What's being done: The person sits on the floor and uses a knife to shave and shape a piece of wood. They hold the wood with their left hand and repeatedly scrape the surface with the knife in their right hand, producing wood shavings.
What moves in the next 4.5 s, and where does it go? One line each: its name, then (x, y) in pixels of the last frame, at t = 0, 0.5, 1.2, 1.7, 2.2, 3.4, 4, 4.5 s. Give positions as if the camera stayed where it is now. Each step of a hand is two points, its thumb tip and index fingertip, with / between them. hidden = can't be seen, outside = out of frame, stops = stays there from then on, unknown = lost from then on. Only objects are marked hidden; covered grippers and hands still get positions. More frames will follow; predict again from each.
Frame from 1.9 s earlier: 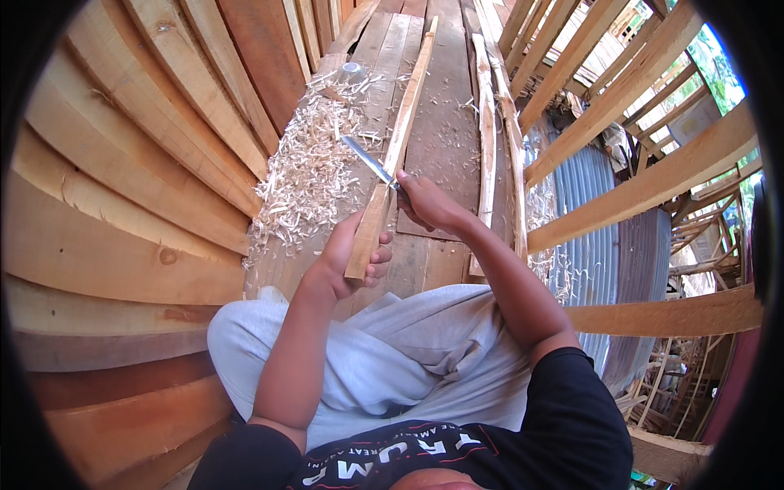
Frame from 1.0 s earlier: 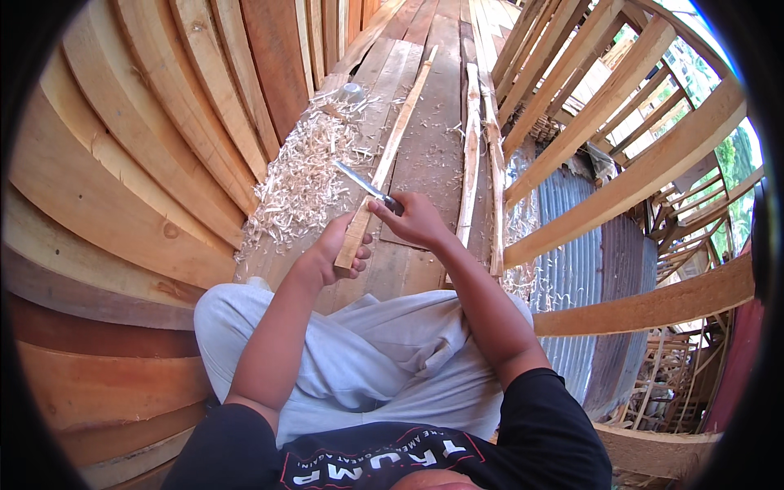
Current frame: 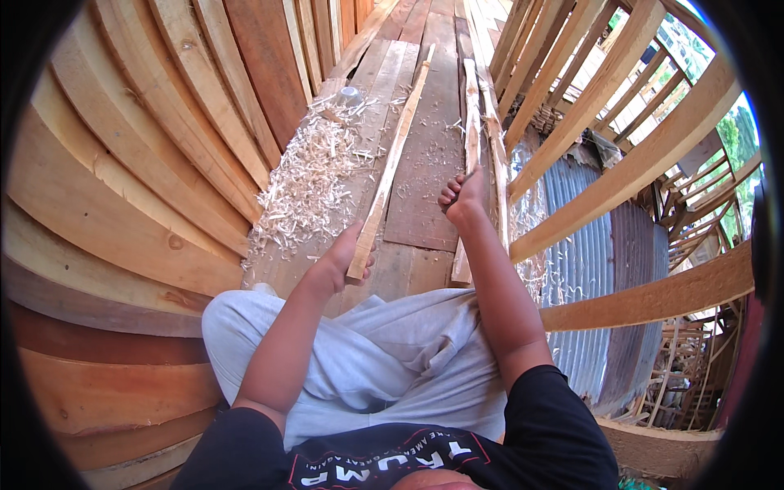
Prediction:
steel knife with dark handle: (472, 157) (376, 163) (384, 191) (370, 229) (370, 236) (385, 198) (393, 175) (386, 191)
left hand: (360, 218)/(372, 247) (362, 219)/(375, 246) (356, 228)/(370, 246) (350, 224)/(360, 240) (359, 243)/(369, 245) (359, 232)/(367, 248) (355, 233)/(365, 260) (350, 231)/(354, 256)
right hand: (480, 163)/(462, 182) (388, 182)/(397, 182) (393, 208)/(396, 207) (384, 216)/(399, 238) (391, 220)/(403, 235) (406, 187)/(419, 205) (417, 171)/(428, 193) (404, 174)/(417, 194)

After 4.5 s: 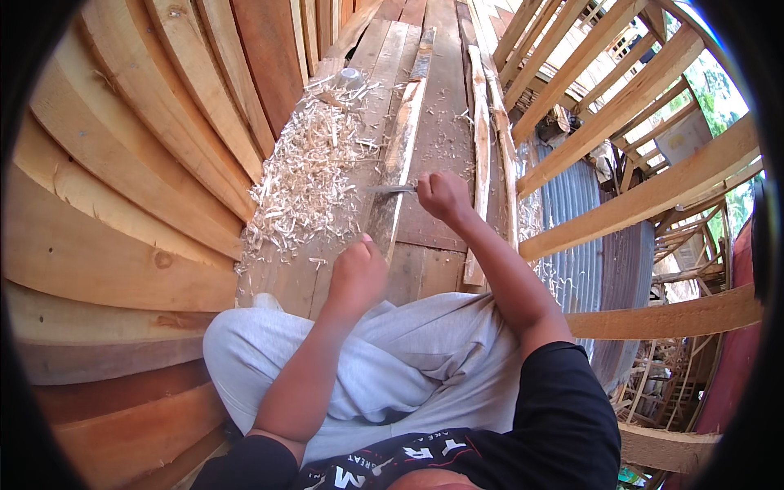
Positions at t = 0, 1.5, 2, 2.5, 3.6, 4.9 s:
long wooden stick with bark patches: (399, 157) (397, 158) (404, 158) (409, 154) (423, 170) (406, 183)
steel knife with dark handle: (398, 189) (402, 186) (413, 158) (425, 130) (412, 159) (404, 153)
left hand: (364, 236)/(366, 262) (367, 247)/(381, 281) (373, 252)/(391, 273) (405, 264)/(398, 252) (383, 225)/(410, 248) (377, 228)/(395, 251)
right hand: (420, 171)/(431, 192) (426, 168)/(433, 196) (448, 158)/(452, 178) (435, 154)/(434, 168) (439, 160)/(439, 183) (436, 164)/(440, 184)

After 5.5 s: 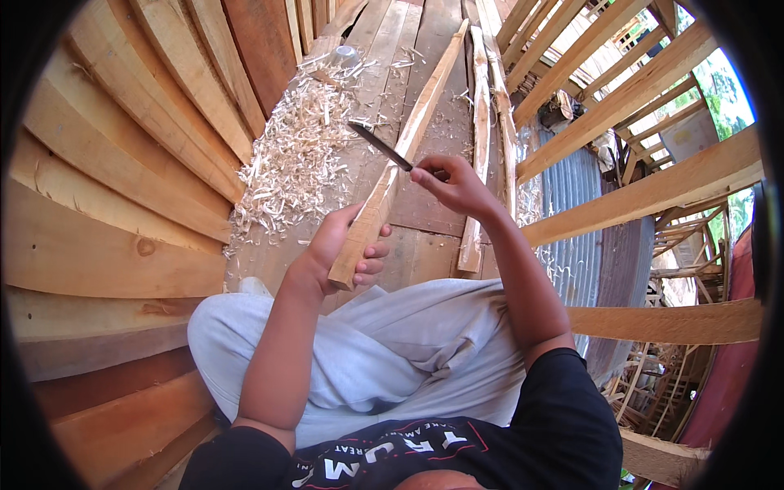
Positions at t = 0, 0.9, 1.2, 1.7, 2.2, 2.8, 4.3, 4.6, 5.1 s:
long wooden stick with bark patches: (398, 159) (415, 163) (399, 162) (401, 156) (401, 153) (408, 158) (425, 139) (414, 142) (406, 139)
steel knife with dark handle: (388, 152) (428, 134) (407, 142) (372, 221) (406, 150) (420, 146) (447, 122) (441, 128) (410, 145)
left hand: (366, 204)/(386, 232) (385, 220)/(400, 249) (368, 204)/(383, 232) (373, 206)/(385, 232) (380, 209)/(394, 229) (379, 220)/(391, 237) (408, 279)/(394, 268) (393, 275)/(375, 264) (381, 254)/(365, 234)
right hand: (413, 172)/(419, 180) (450, 140)/(453, 162) (428, 157)/(426, 176) (399, 201)/(409, 228) (428, 164)/(439, 172) (446, 151)/(448, 170) (471, 140)/(472, 152) (454, 143)/(454, 156) (433, 160)/(430, 174)

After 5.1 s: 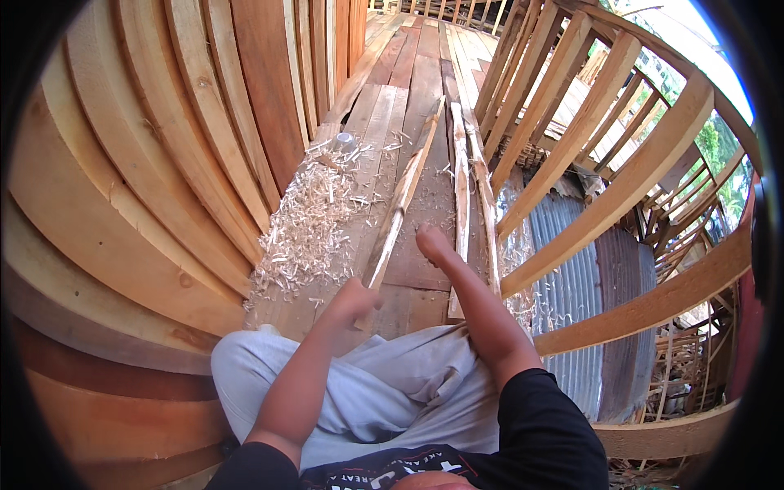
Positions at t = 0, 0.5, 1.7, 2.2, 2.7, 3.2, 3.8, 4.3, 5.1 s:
long wooden stick with bark patches: (397, 211) (402, 209) (407, 212) (429, 210) (422, 209) (397, 216) (390, 218) stops
steel knife with dark handle: (404, 217) (390, 245) (400, 242) (431, 196) (426, 189) (394, 214) (396, 211) (382, 224) (378, 227)
left hand: (380, 304)/(367, 291) (379, 306)/(366, 301) (390, 297)/(381, 293) (407, 306)/(395, 303) (402, 286)/(391, 293) (358, 266)/(362, 285) (357, 269)/(364, 295) stops
right hand: (423, 228)/(423, 241) (400, 246)/(415, 264) (386, 249)/(394, 262) (424, 211)/(426, 222) (428, 210)/(424, 216) (404, 224)/(422, 251) (406, 221)/(423, 245) (397, 231)/(416, 255) (392, 235)/(412, 260)

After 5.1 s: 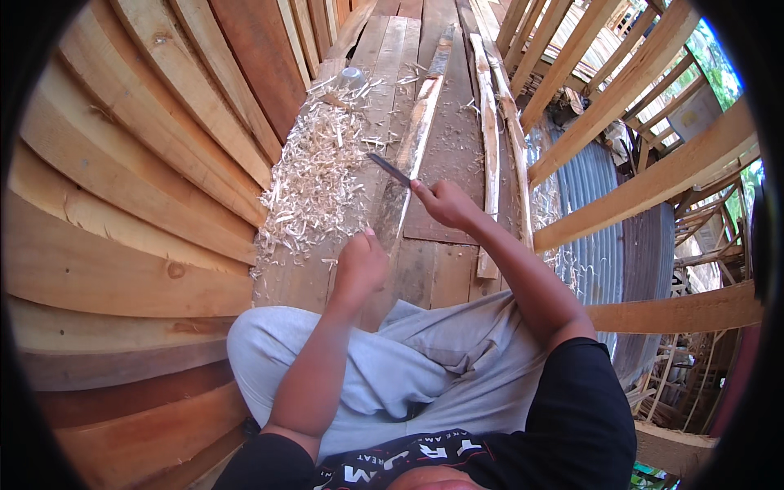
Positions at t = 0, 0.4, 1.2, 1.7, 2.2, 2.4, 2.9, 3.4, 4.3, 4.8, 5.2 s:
long wooden stick with bark patches: (405, 165) (423, 153) (455, 66) (374, 49) (290, 99) (298, 112) (288, 118) (276, 136) (289, 156) (279, 158) (282, 161)
steel knife with dark handle: (396, 174) (433, 145) (478, 87) (432, 128) (441, 114) (414, 130) (378, 194) (376, 216) (359, 194) (358, 209) (364, 209)
left hand: (370, 228)/(377, 256) (389, 231)/(393, 254) (422, 147)/(402, 129) (422, 21)/(404, 27) (340, 77)/(305, 71) (351, 104)/(316, 99) (337, 119)/(325, 97) (318, 133)/(307, 122) (335, 156)/(313, 127) (321, 154)/(291, 126) (319, 158)/(301, 134)
right hand: (413, 184)/(436, 210) (411, 169)/(427, 184) (455, 133)/(452, 127) (439, 165)/(435, 131) (446, 143)/(445, 158) (431, 160)/(425, 167) (393, 210)/(398, 208) (376, 226)/(382, 238) (388, 205)/(384, 230) (375, 205)/(379, 224) (382, 201)/(380, 225)

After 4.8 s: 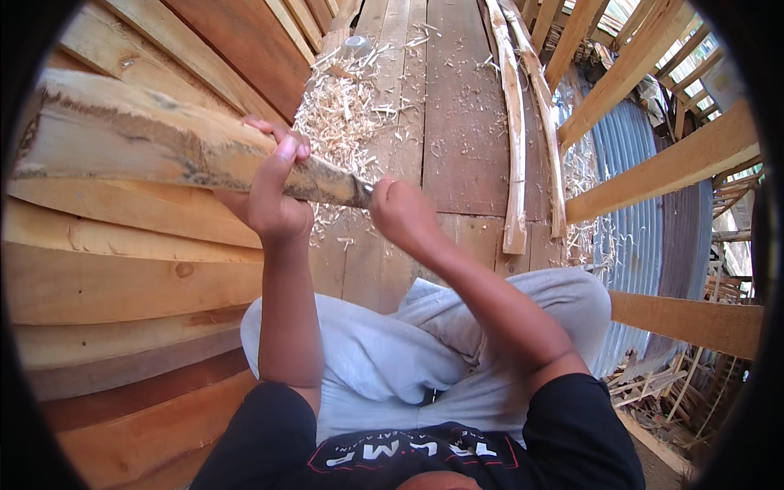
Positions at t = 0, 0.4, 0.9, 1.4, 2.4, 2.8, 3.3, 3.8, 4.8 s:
long wooden stick with bark patches: (243, 157) (244, 160) (245, 157) (250, 153) (226, 160) (229, 163) (242, 156) stops
steel knife with dark handle: (365, 186) (372, 185) (380, 190) (396, 190) (387, 192) (364, 179) (386, 190) (381, 190) (391, 193)
left hand: (286, 144)/(252, 121) (283, 149)/(260, 127) (288, 150)/(252, 120) (289, 147)/(266, 121) (257, 146)/(240, 126) (263, 150)/(240, 128) (281, 144)/(258, 122) (276, 147)/(253, 125) (284, 144)/(260, 121)
right hand: (382, 181)/(390, 199) (389, 176)/(392, 200) (393, 179)/(398, 201) (406, 182)/(411, 202) (391, 196)/(404, 213) (382, 197)/(397, 218) (387, 190)/(400, 212) (380, 193)/(393, 213) (391, 192)/(406, 213)

